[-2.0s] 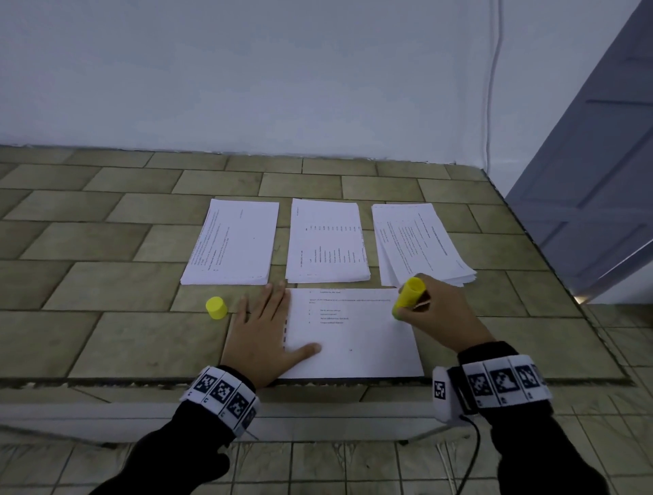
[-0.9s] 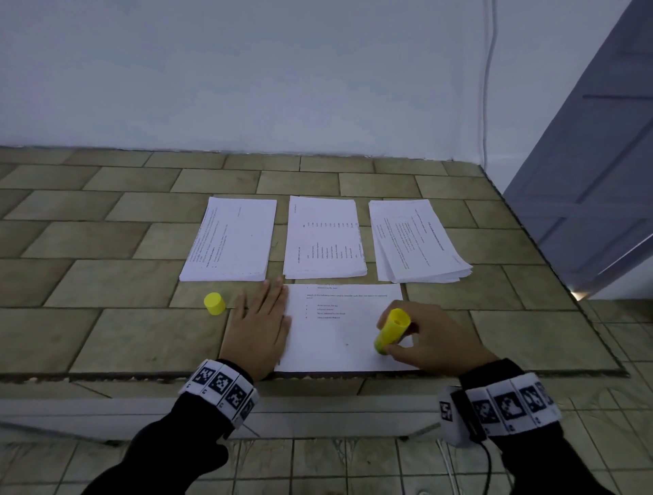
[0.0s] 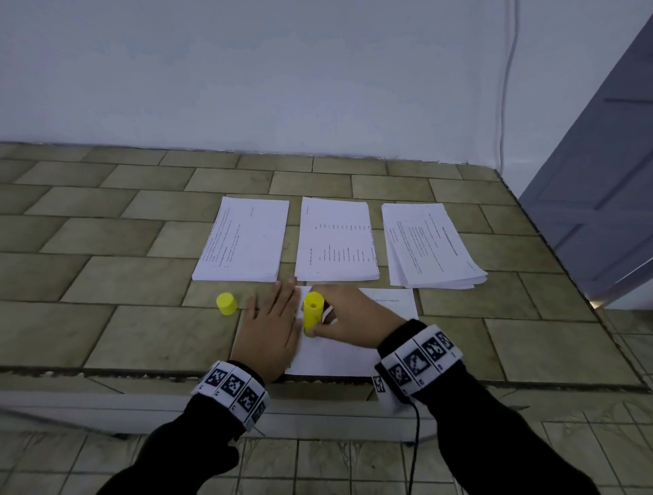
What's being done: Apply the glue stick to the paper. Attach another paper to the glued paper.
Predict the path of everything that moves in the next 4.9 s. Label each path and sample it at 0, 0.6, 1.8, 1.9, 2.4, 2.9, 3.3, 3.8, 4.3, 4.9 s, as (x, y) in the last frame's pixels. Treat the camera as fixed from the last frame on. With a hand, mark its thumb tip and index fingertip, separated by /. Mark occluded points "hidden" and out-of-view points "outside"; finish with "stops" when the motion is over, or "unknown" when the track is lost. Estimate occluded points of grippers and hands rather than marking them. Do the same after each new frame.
yellow glue stick: (312, 312) (352, 311) (414, 333) (416, 335) (409, 272) (433, 302) (473, 275) (489, 281) stops
white sheet with underlined heading: (430, 244) (430, 244) (430, 244) (430, 244) (430, 244) (430, 244) (430, 244) (430, 244) (425, 234) (406, 235)
left hand: (298, 320)/(296, 299) (320, 329)/(297, 286) (328, 341)/(297, 288) (327, 341)/(297, 288) (326, 341)/(296, 284) (327, 341)/(297, 285) (325, 341)/(296, 284) (325, 338)/(296, 286) (319, 327)/(298, 289) (317, 324)/(301, 284)
right hand: (307, 328)/(310, 318) (343, 325)/(349, 316) (403, 350)/(400, 332) (403, 351)/(401, 334) (401, 287)/(404, 276) (429, 306)/(441, 296) (462, 284)/(478, 273) (472, 294)/(494, 305) (414, 265)/(419, 255) (403, 262)/(415, 256)

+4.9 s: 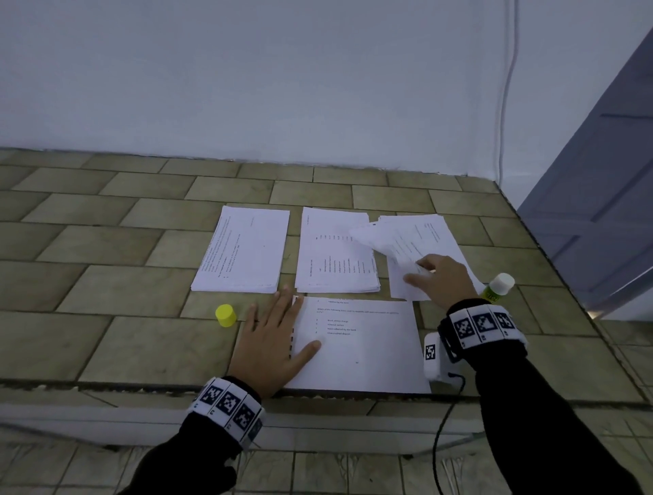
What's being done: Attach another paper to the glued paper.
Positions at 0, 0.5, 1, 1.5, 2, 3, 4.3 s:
white sheet with underlined heading: (408, 248) (357, 330) (360, 325) (357, 344) (360, 343) (362, 343) (351, 342)
left hand: (317, 338)/(301, 295) (290, 293)/(285, 281) (286, 322)/(297, 309) (297, 336)/(300, 317) (299, 338)/(301, 319) (299, 342)/(300, 322) (321, 329)/(305, 309)
right hand: (404, 275)/(416, 268) (394, 340)/(392, 320) (422, 338)/(408, 323) (409, 358)/(406, 344) (413, 365)/(408, 342) (415, 365)/(409, 341) (321, 336)/(333, 323)

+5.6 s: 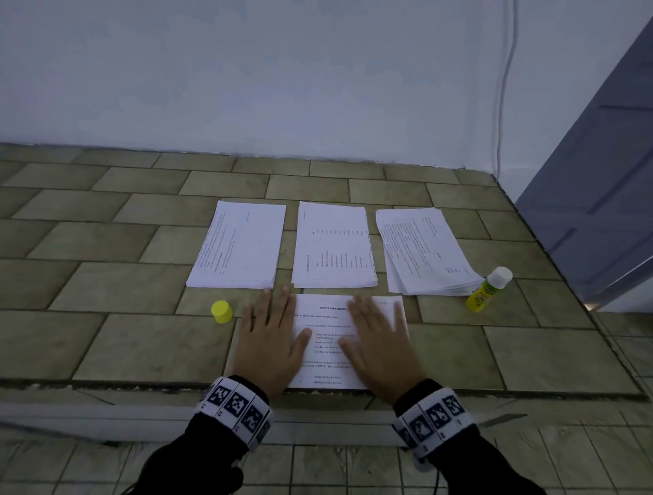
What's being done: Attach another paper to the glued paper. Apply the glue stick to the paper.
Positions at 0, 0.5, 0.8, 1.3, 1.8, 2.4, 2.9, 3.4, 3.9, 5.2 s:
yellow glue stick: (489, 290) (489, 290) (489, 290) (489, 290) (489, 290) (489, 290) (489, 290) (482, 291) (477, 292) (451, 298)
white sheet with underlined heading: (337, 339) (337, 339) (337, 339) (351, 355) (375, 296) (335, 244) stops
white sheet with text at top: (240, 244) (240, 244) (240, 244) (240, 244) (240, 244) (240, 244) (240, 244) (240, 244) (241, 238) (358, 320)
left hand: (308, 326)/(292, 301) (305, 325)/(291, 305) (311, 324)/(290, 301) (320, 337)/(298, 304) (318, 336)/(297, 292) (319, 337)/(297, 300) (317, 337)/(297, 295) (314, 317)/(306, 280) (265, 274)/(235, 259) (315, 352)/(331, 323)
right hand: (338, 332)/(347, 304) (385, 334)/(394, 296) (389, 324)/(392, 299) (393, 319)/(395, 299) (438, 260)/(435, 262) (378, 262)/(378, 255) (362, 274)/(367, 264) (446, 264)/(478, 234) (467, 290)/(485, 282) (442, 302)/(452, 278)

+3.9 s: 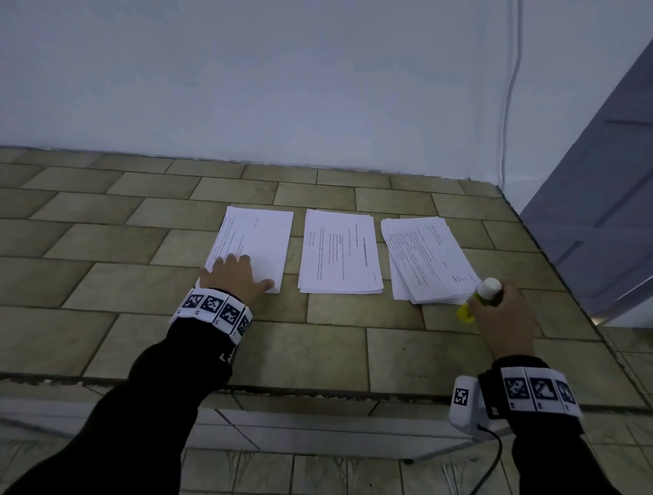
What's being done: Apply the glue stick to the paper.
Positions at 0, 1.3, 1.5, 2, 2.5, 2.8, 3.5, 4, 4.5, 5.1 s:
yellow glue stick: (481, 299) (456, 304) (443, 307) (395, 303) (339, 283) (313, 281) (384, 287) (376, 298) (315, 315) (426, 323)
white sheet with text at top: (250, 243) (364, 324) (364, 330) (362, 336) (350, 345) stops
left hand: (272, 279)/(243, 263) (320, 356)/(336, 328) (309, 365)/(332, 334) (318, 334)/(293, 319) (313, 341)/(292, 301) (313, 342)/(293, 299) (311, 342)/(292, 300) (311, 344)/(292, 295) (313, 343)/(295, 298) (294, 331)/(294, 300)
right hand: (471, 298)/(489, 291) (446, 310)/(457, 286) (430, 307)/(436, 283) (386, 307)/(395, 301) (329, 294)/(338, 278) (307, 291)/(313, 277) (378, 293)/(383, 287) (363, 304)/(369, 296) (303, 324)/(311, 316) (411, 322)/(420, 323)

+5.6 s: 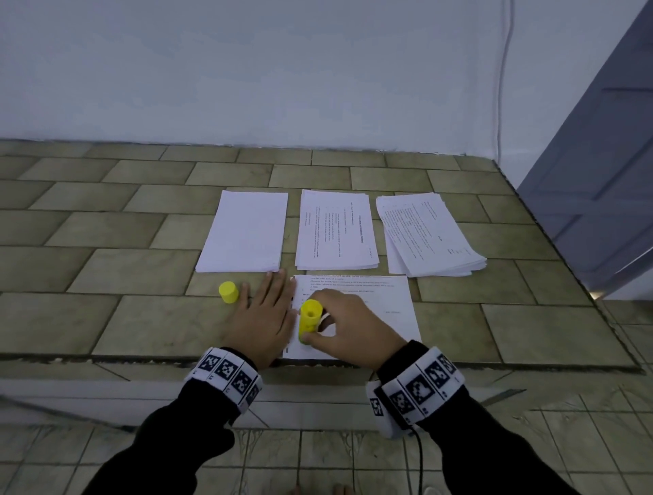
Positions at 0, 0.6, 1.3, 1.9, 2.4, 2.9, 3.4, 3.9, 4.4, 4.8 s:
yellow glue stick: (309, 319) (408, 322) (319, 320) (310, 266) (357, 313) (358, 274) (385, 287) (410, 306) (401, 260) (426, 285)
right hand: (300, 330)/(306, 321) (401, 333)/(401, 327) (310, 333)/(311, 313) (306, 279)/(313, 268) (351, 327)/(352, 316) (353, 292)/(357, 282) (377, 299)/(381, 292) (402, 324)/(396, 305) (395, 271)/(399, 257) (424, 288)/(428, 275)

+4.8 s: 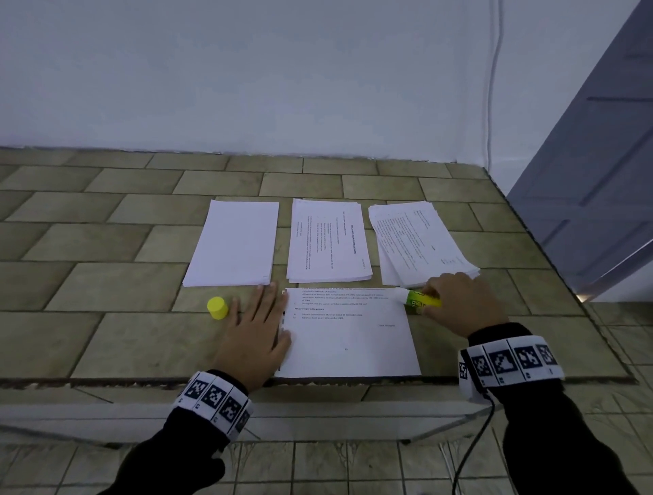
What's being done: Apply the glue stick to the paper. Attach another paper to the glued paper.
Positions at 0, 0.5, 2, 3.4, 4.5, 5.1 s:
yellow glue stick: (420, 299) (478, 272) (474, 279) stops
white sheet with dense text and figures: (420, 242) (420, 242) (410, 235) (335, 306) (344, 326) (344, 324)
left hand: (286, 328)/(283, 291) (286, 330)/(282, 295) (280, 326)/(281, 294) (278, 316)/(289, 294) (289, 326)/(296, 307) (288, 329)/(294, 311)
right hand: (419, 300)/(422, 287) (462, 280)/(484, 271) (411, 264)/(415, 258) (391, 338)/(390, 303) (397, 340)/(395, 320) (397, 341)/(396, 322)

